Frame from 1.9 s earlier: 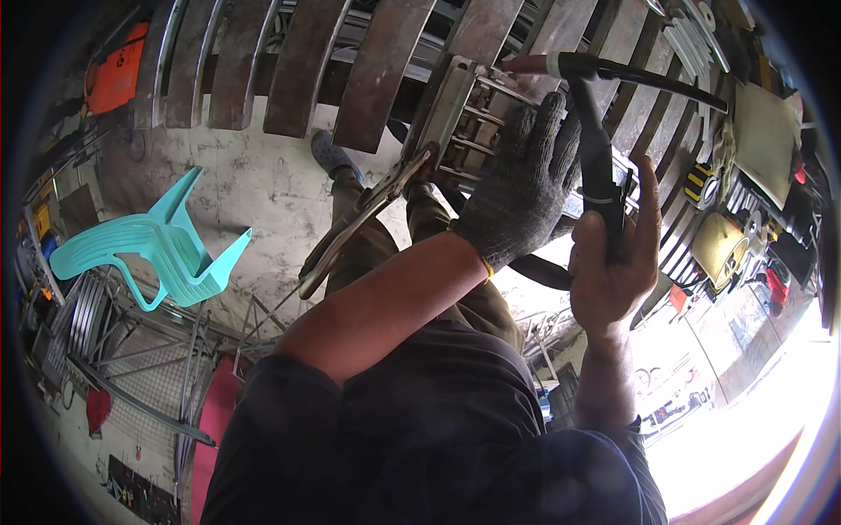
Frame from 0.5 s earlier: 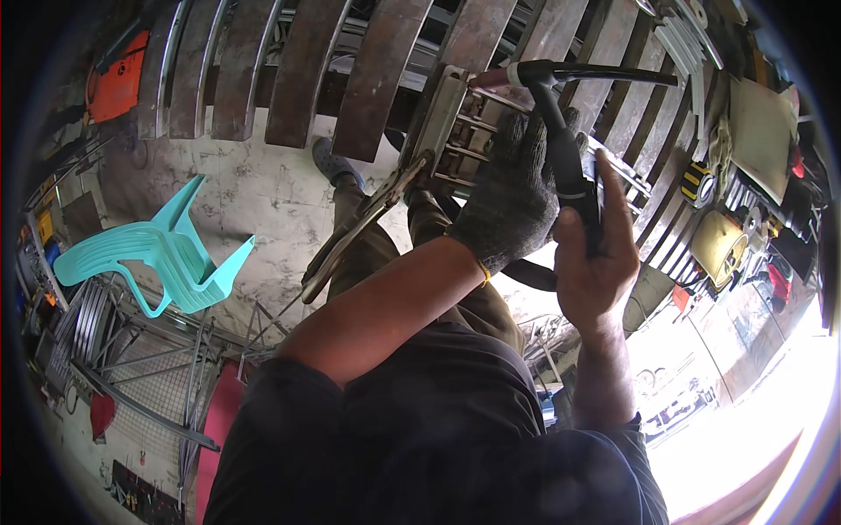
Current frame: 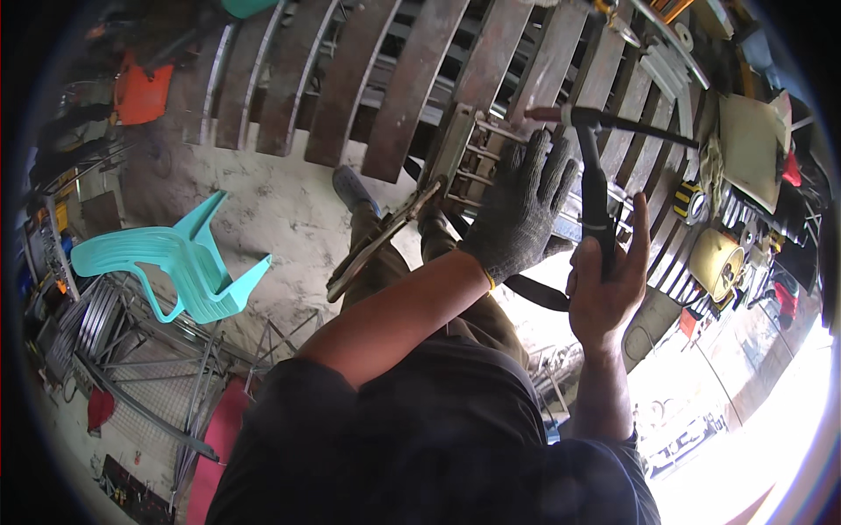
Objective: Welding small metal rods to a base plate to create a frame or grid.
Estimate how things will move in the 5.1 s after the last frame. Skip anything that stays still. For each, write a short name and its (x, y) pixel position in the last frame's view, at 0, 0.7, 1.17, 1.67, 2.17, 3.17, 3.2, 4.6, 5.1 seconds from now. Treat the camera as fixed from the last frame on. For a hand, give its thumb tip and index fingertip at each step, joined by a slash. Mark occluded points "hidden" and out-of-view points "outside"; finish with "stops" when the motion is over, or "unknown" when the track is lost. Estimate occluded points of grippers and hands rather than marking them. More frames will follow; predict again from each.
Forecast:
black TIG welding torch: (594, 184) (610, 231) (429, 282) (490, 106) (459, 107) (370, 78) stops
looped black cable: hidden hidden hidden hidden hidden (244, 12) (244, 12) (296, 20) outside
left hand: (571, 238)/(569, 160) (491, 260)/(509, 174) (207, 239)/(190, 198) (169, 223)/(159, 197) (176, 242)/(174, 232) (185, 93)/(188, 88) (187, 91)/(191, 84) (294, 28)/(294, 32) (278, 0)/(279, 8)
right hand: (588, 242)/(637, 202) (579, 289)/(658, 257) (405, 330)/(494, 300) (464, 136)/(505, 130) (439, 139)/(495, 118) outside outside outside outside

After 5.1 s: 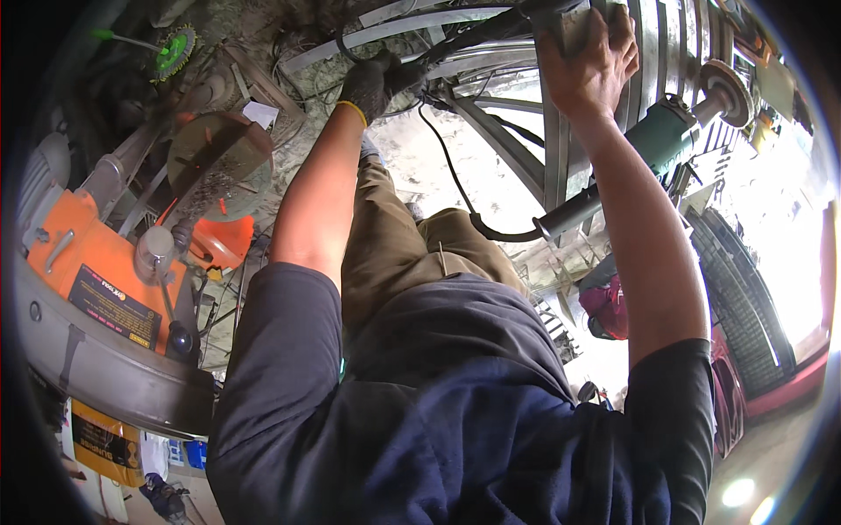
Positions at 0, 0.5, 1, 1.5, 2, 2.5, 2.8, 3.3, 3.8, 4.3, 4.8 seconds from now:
black TIG welding torch: (670, 182) (670, 182) (670, 182) (670, 182) (670, 182) (670, 182) (670, 182) (670, 182) (670, 182) (670, 182) (654, 187)
looped black cable: (374, 63) (369, 70) (428, 63) (389, 86) (393, 68) (393, 68) hidden hidden hidden hidden hidden
left hand: (387, 49)/(399, 57) (385, 62)/(399, 73) (455, 55)/(476, 49) (369, 74)/(378, 84) (334, 53)/(315, 62) (332, 114)/(316, 115) (349, 183)/(338, 182) (402, 262)/(394, 261) (443, 223)/(433, 224) (632, 168)/(618, 158) (613, 175)/(602, 177)

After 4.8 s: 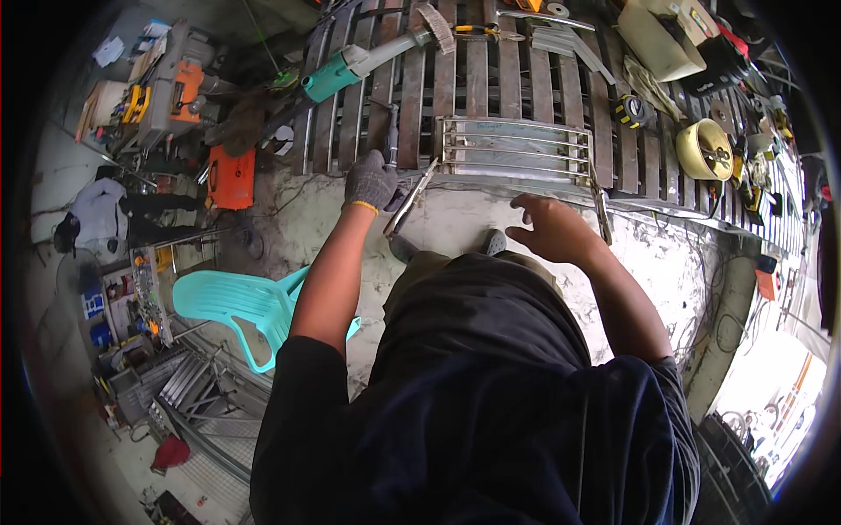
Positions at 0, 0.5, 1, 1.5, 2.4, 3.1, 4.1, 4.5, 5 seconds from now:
black TIG welding torch: (392, 142) (369, 150) (484, 175) (607, 152) (515, 133) (485, 125) (481, 123) (492, 125) (488, 126)
left hand: (393, 167)/(379, 166) (374, 161)/(364, 162) (467, 218)/(437, 200) (484, 218)/(472, 176) (529, 185)/(517, 138) (525, 178)/(506, 141) (519, 176)/(501, 142) (525, 182)/(507, 143) (520, 174)/(506, 145)
right hand: (512, 232)/(517, 207) (511, 249)/(512, 224) (434, 280)/(415, 210) (601, 205)/(621, 156) (537, 182)/(553, 133) (509, 159)/(517, 122) (504, 160)/(506, 123) (516, 162)/(526, 120) (513, 164)/(519, 122)

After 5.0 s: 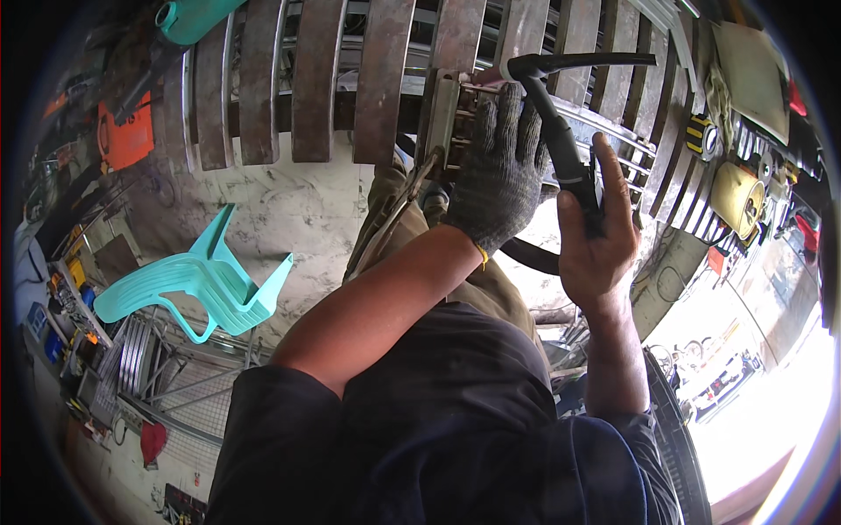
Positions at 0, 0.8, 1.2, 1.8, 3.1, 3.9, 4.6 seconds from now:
black TIG welding torch: (556, 131) (573, 156) (554, 159) (541, 151) (541, 146) (542, 169) (533, 165)
left hand: (547, 171)/(535, 118) (553, 195)/(546, 127) (523, 200)/(487, 161) (496, 196)/(488, 166) (497, 193)/(489, 177) (505, 213)/(483, 192) (499, 213)/(482, 207)
right hand: (567, 196)/(602, 136) (573, 224)/(616, 169) (566, 225)/(603, 170) (562, 212)/(588, 154) (561, 210)/(573, 149) (564, 230)/(592, 170) (562, 225)/(579, 160)

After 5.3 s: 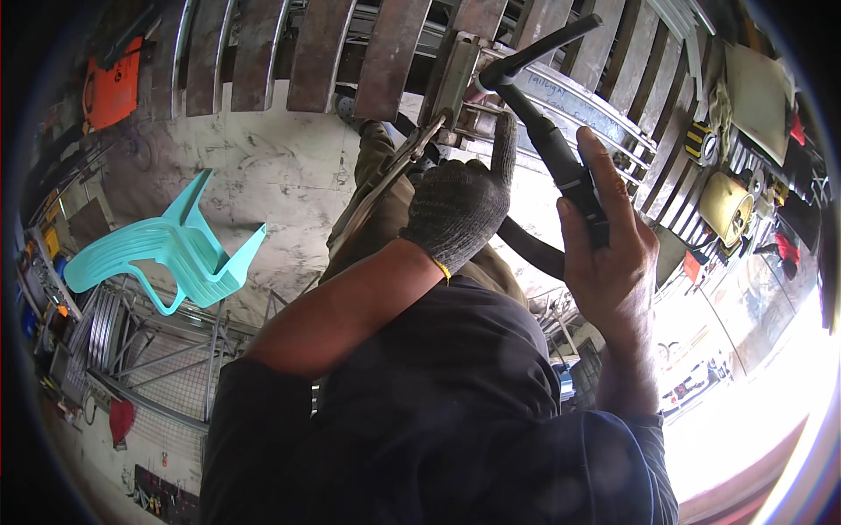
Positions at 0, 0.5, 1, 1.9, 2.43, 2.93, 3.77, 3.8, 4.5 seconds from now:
left hand: (503, 185)/(492, 136) (484, 186)/(489, 139) (501, 185)/(494, 129) (499, 184)/(496, 126) (500, 186)/(500, 122) (496, 184)/(500, 120) (497, 184)/(494, 141) (495, 185)/(490, 151) (486, 183)/(498, 118)

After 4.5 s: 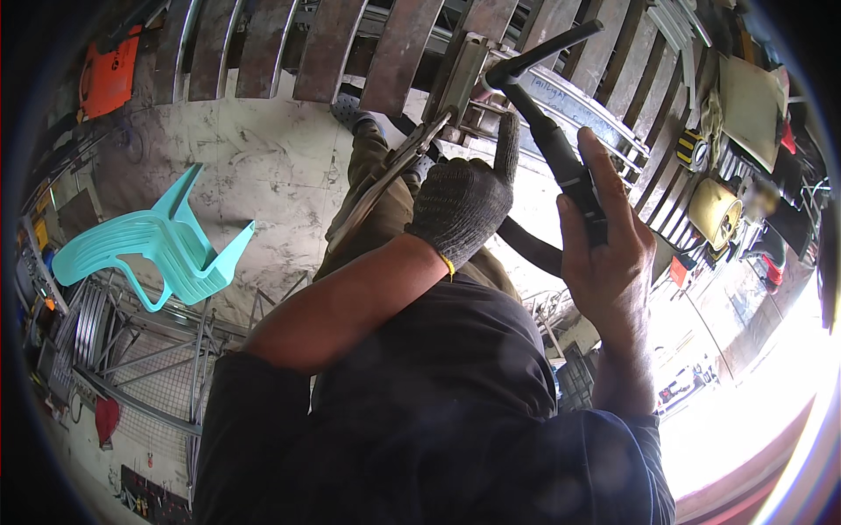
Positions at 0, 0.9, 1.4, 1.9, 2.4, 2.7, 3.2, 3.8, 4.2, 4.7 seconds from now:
black TIG welding torch: (545, 131) (540, 132) (536, 133) (546, 135) (643, 106) (586, 57) (563, 58) (560, 60) (549, 74) (546, 75)
left hand: (484, 182)/(498, 119) (481, 182)/(501, 117) (476, 185)/(495, 120) (478, 187)/(472, 178) (485, 122)/(486, 78) (495, 151)/(499, 125) (555, 179)/(557, 128) (548, 167)/(559, 123) stops
right hand: (569, 198)/(592, 129) (568, 205)/(581, 133) (556, 207)/(574, 134) (568, 203)/(598, 133) (658, 179)/(696, 100) (631, 114)/(632, 29) (603, 93)/(582, 28) (595, 86)/(574, 28) (588, 105)/(568, 46) (594, 109)/(576, 54)

